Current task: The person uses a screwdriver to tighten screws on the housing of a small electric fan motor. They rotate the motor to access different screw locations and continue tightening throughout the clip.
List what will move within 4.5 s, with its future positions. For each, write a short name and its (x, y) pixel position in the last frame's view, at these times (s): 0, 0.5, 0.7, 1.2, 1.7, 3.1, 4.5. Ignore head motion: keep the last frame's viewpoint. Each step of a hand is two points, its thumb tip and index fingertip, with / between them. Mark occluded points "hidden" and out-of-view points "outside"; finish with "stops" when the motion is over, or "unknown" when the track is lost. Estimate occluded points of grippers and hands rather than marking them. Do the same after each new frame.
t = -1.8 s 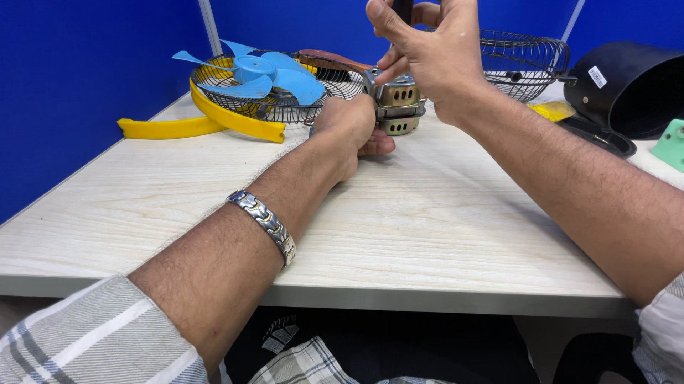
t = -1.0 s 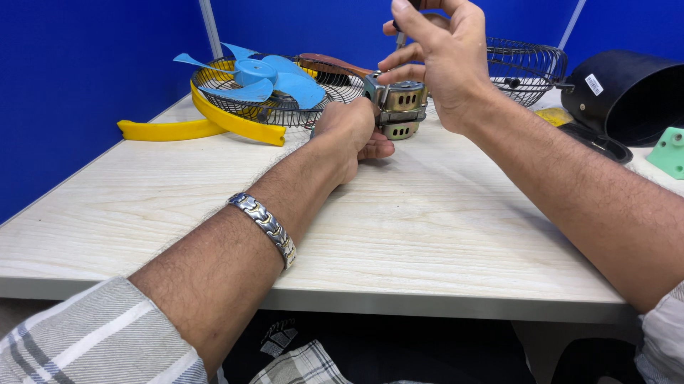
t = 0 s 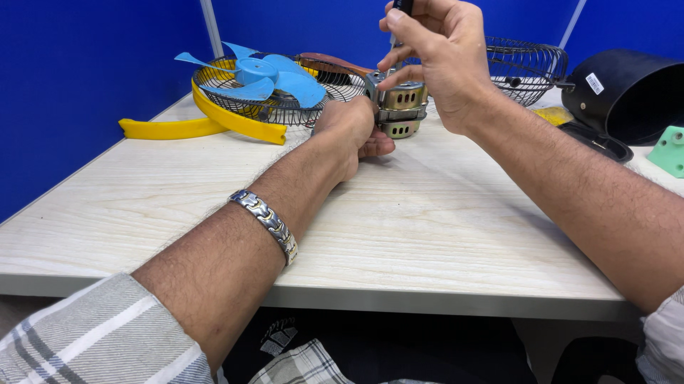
black-handled screwdriver: (402, 9) (399, 18) (402, 20) (400, 22) (417, 31) (416, 22) (423, 25)
left hand: (361, 106)/(380, 125) (362, 105)/(376, 124) (364, 106)/(380, 124) (367, 106)/(378, 125) (362, 105)/(376, 126) (368, 108)/(381, 126) (383, 131)/(377, 132)
right hand: (392, 18)/(387, 16) (387, 37)/(387, 16) (389, 47)/(391, 32) (375, 51)/(390, 59) (378, 49)/(383, 63) (386, 57)/(388, 64) (386, 56)/(395, 78)

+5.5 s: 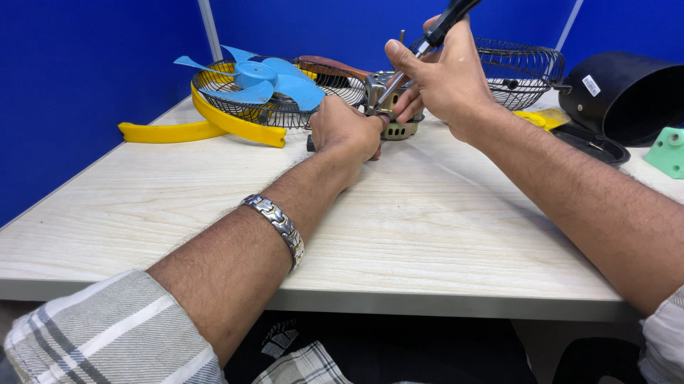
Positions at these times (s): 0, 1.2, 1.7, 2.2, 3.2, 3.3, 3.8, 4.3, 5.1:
black-handled screwdriver: (436, 32) (422, 23) (421, 20) (420, 26) (426, 19) (426, 20) (421, 17) (397, 47) (440, 58)
left hand: (385, 122)/(373, 132) (359, 105)/(370, 125) (360, 110)/(371, 128) (360, 114)/(369, 127) (359, 116)/(373, 137) (359, 118)/(373, 138) (357, 121)/(373, 137) (363, 118)/(376, 134) (385, 134)/(381, 140)
right hand: (398, 49)/(434, 23) (432, 1)/(415, 19) (430, 4)/(413, 20) (426, 7)/(410, 26) (427, 7)/(411, 28) (427, 5)/(411, 27) (424, 6)/(410, 24) (372, 50)/(389, 47) (418, 55)/(423, 70)

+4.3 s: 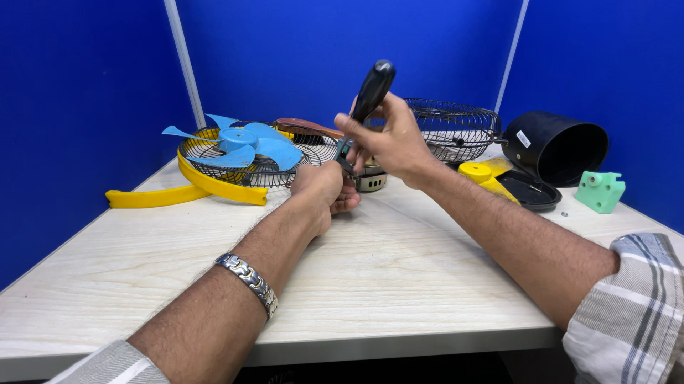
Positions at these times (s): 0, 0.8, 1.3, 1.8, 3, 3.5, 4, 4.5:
black-handled screwdriver: (359, 114) (398, 119) (384, 121) (383, 99) (385, 96) (376, 92) (374, 96) (370, 100)
left hand: (337, 170)/(350, 183) (357, 183)/(355, 189) (352, 185)/(352, 191) (354, 185)/(353, 190) (355, 184)/(354, 190) (357, 185)/(355, 190) (359, 186)/(356, 191) (371, 177)/(363, 187)
right hand: (339, 119)/(353, 114) (379, 117)/(385, 129) (368, 102)/(364, 119) (384, 79)/(372, 101) (374, 87)/(371, 100) (359, 84)/(364, 98) (369, 94)/(361, 99) (357, 94)/(363, 97)

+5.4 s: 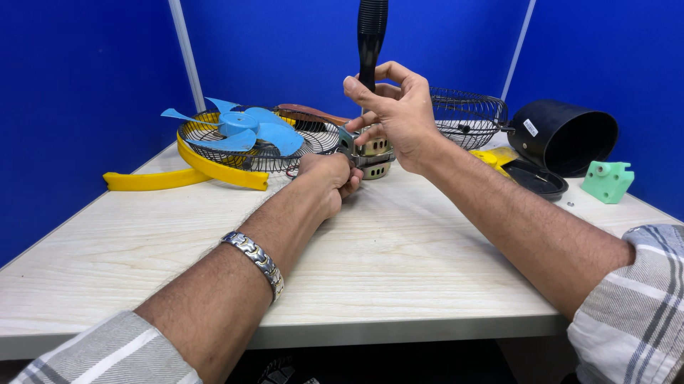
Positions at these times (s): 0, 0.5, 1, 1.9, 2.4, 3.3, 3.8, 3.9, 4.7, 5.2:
right hand: (347, 82)/(357, 86) (367, 70)/(357, 74) (360, 72)/(359, 76) (353, 95)/(376, 90) (353, 82)/(352, 74) (355, 90)/(368, 75) (363, 84)/(373, 74) (360, 86)/(381, 74) (360, 81)/(365, 69) (354, 86)/(367, 79)

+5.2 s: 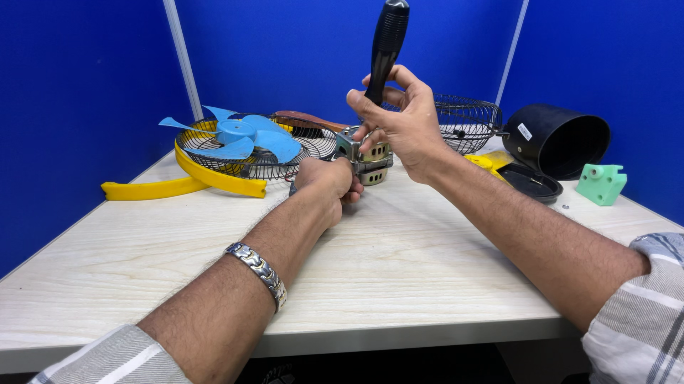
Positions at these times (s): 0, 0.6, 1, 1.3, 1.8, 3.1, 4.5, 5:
right hand: (352, 95)/(364, 87) (348, 99)/(365, 89) (349, 99)/(367, 93) (358, 95)/(367, 84) (355, 101)/(379, 90) (354, 99)/(364, 92) (363, 94)/(359, 80) (353, 99)/(356, 96)

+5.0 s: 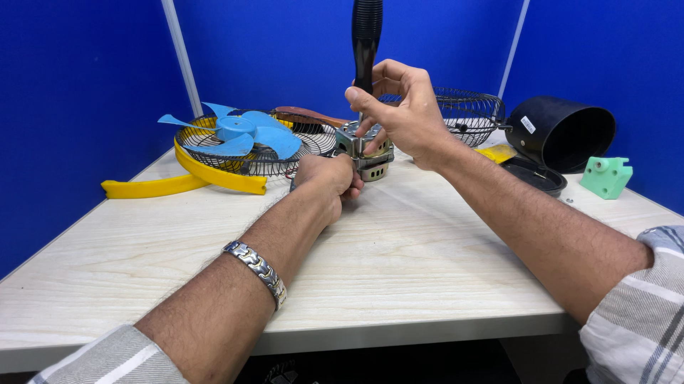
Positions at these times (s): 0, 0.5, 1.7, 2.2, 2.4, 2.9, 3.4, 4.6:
black-handled screwdriver: (363, 87) (355, 86) (405, 81) (415, 86) (412, 86) (400, 104) (399, 118) (432, 95)
metal fan motor: (367, 154) (366, 155) (369, 150) (367, 151) (361, 152) (365, 146) (364, 147) (352, 143)
left hand: (351, 167)/(356, 175) (352, 166)/(356, 175) (373, 188)/(349, 119) (380, 180)/(350, 123) (371, 179)/(349, 128) (371, 159)/(344, 111) (349, 131)/(343, 129) (359, 154)/(339, 125)
right hand: (350, 92)/(353, 89) (340, 93)/(356, 91) (395, 84)/(397, 86) (398, 90)/(401, 94) (395, 89)/(396, 98) (390, 101)/(388, 111) (386, 118)/(389, 128) (457, 75)/(427, 93)

